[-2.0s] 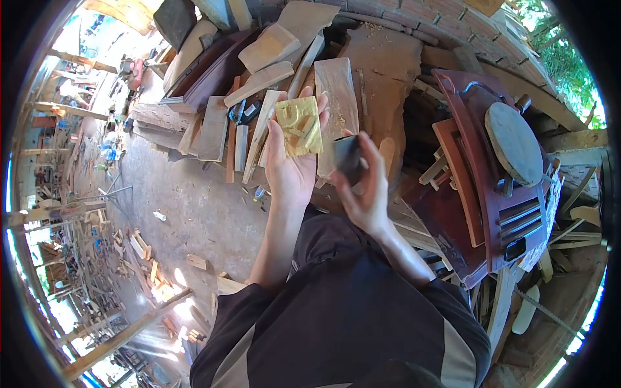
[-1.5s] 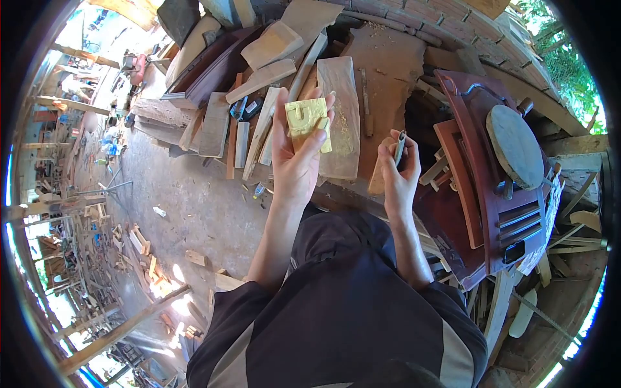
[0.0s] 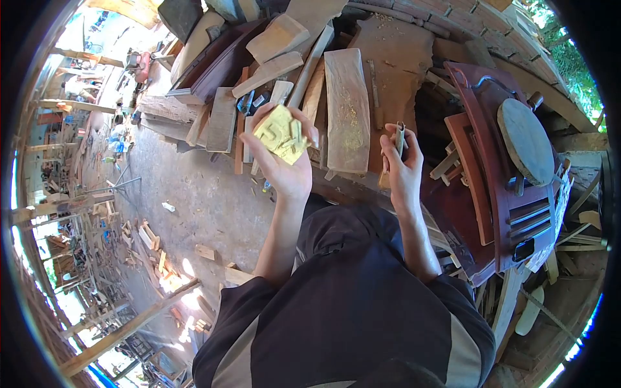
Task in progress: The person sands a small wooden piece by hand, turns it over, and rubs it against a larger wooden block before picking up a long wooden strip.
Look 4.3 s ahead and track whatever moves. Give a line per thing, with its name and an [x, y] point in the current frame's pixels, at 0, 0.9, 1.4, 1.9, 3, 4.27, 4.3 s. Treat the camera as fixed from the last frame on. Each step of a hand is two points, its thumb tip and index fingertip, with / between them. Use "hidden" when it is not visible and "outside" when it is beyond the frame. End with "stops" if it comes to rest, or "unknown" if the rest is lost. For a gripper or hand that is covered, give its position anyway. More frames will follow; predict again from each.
small yellow carved wooden piece: [281, 134] [314, 126] [271, 135] [279, 143] [353, 140] [340, 160] [340, 160]
dark sandpaper-wrapped block: [400, 142] [332, 184] [360, 168] [372, 163] [381, 153] [377, 164] [378, 164]
left hand: [237, 142]/[269, 107] [275, 113]/[313, 95] [231, 123]/[259, 111] [238, 127]/[269, 114] [342, 141]/[345, 131] [316, 137]/[332, 142] [314, 136]/[331, 139]
right hand: [384, 137]/[386, 128] [332, 189]/[321, 150] [353, 171]/[350, 142] [358, 160]/[362, 140] [360, 151]/[361, 152] [349, 183]/[354, 144] [350, 182]/[356, 144]

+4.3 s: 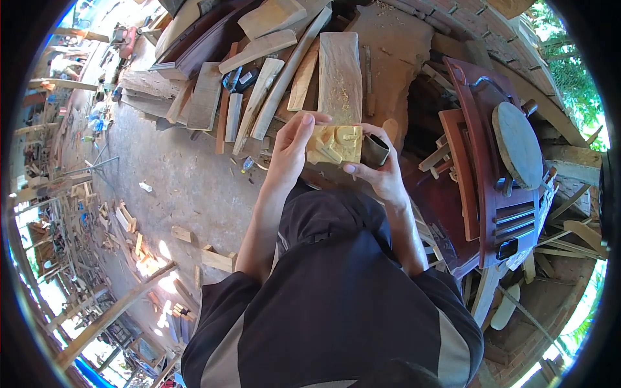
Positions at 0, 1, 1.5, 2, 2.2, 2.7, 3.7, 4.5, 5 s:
small yellow carved wooden piece: [335, 145] [336, 130] [324, 122] [332, 128] [335, 128] [346, 130] [233, 97] [217, 126] [215, 124]
dark sandpaper-wrapped block: [375, 151] [379, 140] [383, 138] [380, 140] [378, 141] [392, 139] [380, 145] [285, 127] [265, 117]
left hand: [310, 117]/[326, 122] [341, 140]/[337, 119] [299, 114]/[319, 112] [331, 134]/[319, 106] [331, 134]/[322, 109] [330, 135]/[328, 115] [235, 104]/[234, 95] [227, 122]/[208, 108] [207, 132]/[211, 105]
right hand: [344, 168]/[352, 128] [362, 135]/[356, 129] [371, 129]/[364, 125] [367, 132]/[361, 129] [355, 139]/[357, 131] [368, 133]/[371, 123] [384, 126]/[375, 114] [279, 100]/[288, 95] [255, 94]/[271, 87]

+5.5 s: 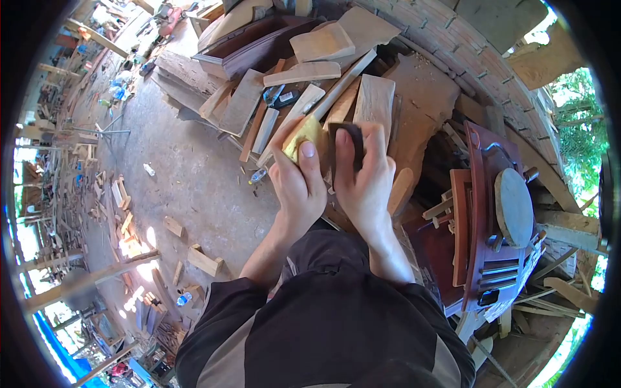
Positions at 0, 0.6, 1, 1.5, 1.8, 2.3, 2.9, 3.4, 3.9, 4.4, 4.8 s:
small yellow carved wooden piece: [306, 140] [331, 155] [340, 168] [324, 164] [328, 163] [327, 149] [343, 162] [338, 167] [318, 149] [308, 156] [277, 164]
dark sandpaper-wrapped block: [345, 150] [368, 158] [378, 157] [364, 169] [365, 164] [359, 168] [402, 144] [416, 149] [384, 155] [395, 177] [386, 181]
left hand: [305, 140]/[296, 117] [337, 157]/[324, 133] [343, 169]/[334, 145] [334, 169]/[323, 146] [334, 166]/[324, 142] [343, 158]/[332, 135] [344, 161]/[336, 138] [338, 165]/[333, 138] [333, 148]/[302, 124] [306, 150]/[301, 144] [277, 157]/[263, 157]
right hand: [339, 135]/[351, 129] [362, 147]/[374, 143] [375, 147]/[386, 145] [363, 155]/[374, 152] [363, 151]/[374, 150] [368, 146]/[377, 145] [415, 128]/[418, 125] [403, 150]/[422, 138] [367, 160]/[389, 144] [387, 181]/[402, 168] [380, 185]/[393, 175]

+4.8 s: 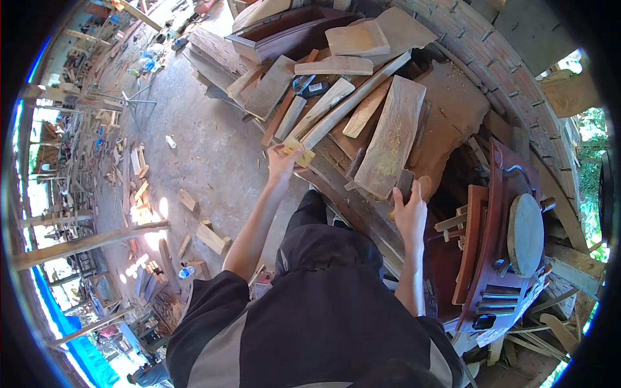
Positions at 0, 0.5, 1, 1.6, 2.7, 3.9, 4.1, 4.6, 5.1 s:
small yellow carved wooden piece: [298, 152] [274, 110] [268, 87] stops
dark sandpaper-wrapped block: [404, 185] [394, 178] [376, 169] [348, 158] [293, 121] [297, 109] stops
long reddish-brown wooden strip: [287, 98] [287, 98] [287, 98] [293, 96] [260, 104] [373, 125] [387, 141] [382, 161] [384, 161]
left hand: [299, 145]/[285, 143] [274, 104]/[266, 99] [265, 86]/[260, 80] [278, 135]/[274, 134] [231, 147]/[230, 132] [301, 122]/[302, 106] [314, 129]/[318, 117] [327, 140]/[320, 143] [328, 144]/[328, 142]
right hand: [397, 189]/[411, 181] [387, 181]/[409, 162] [367, 171]/[392, 157] [338, 158]/[363, 145] [284, 120]/[294, 115] [387, 129]/[386, 125] [412, 161]/[415, 156] [408, 185]/[401, 180] [412, 216]/[405, 213]

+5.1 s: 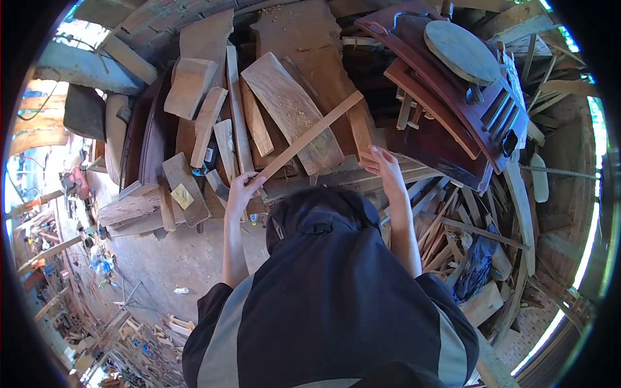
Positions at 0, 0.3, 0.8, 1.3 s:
left hand: [263, 178]/[261, 175] [250, 181]/[250, 177] [241, 182]/[235, 174] [270, 154]/[224, 168]
right hand: [373, 146]/[367, 148] [372, 134]/[368, 135] [372, 112]/[371, 110] [321, 147]/[326, 127]

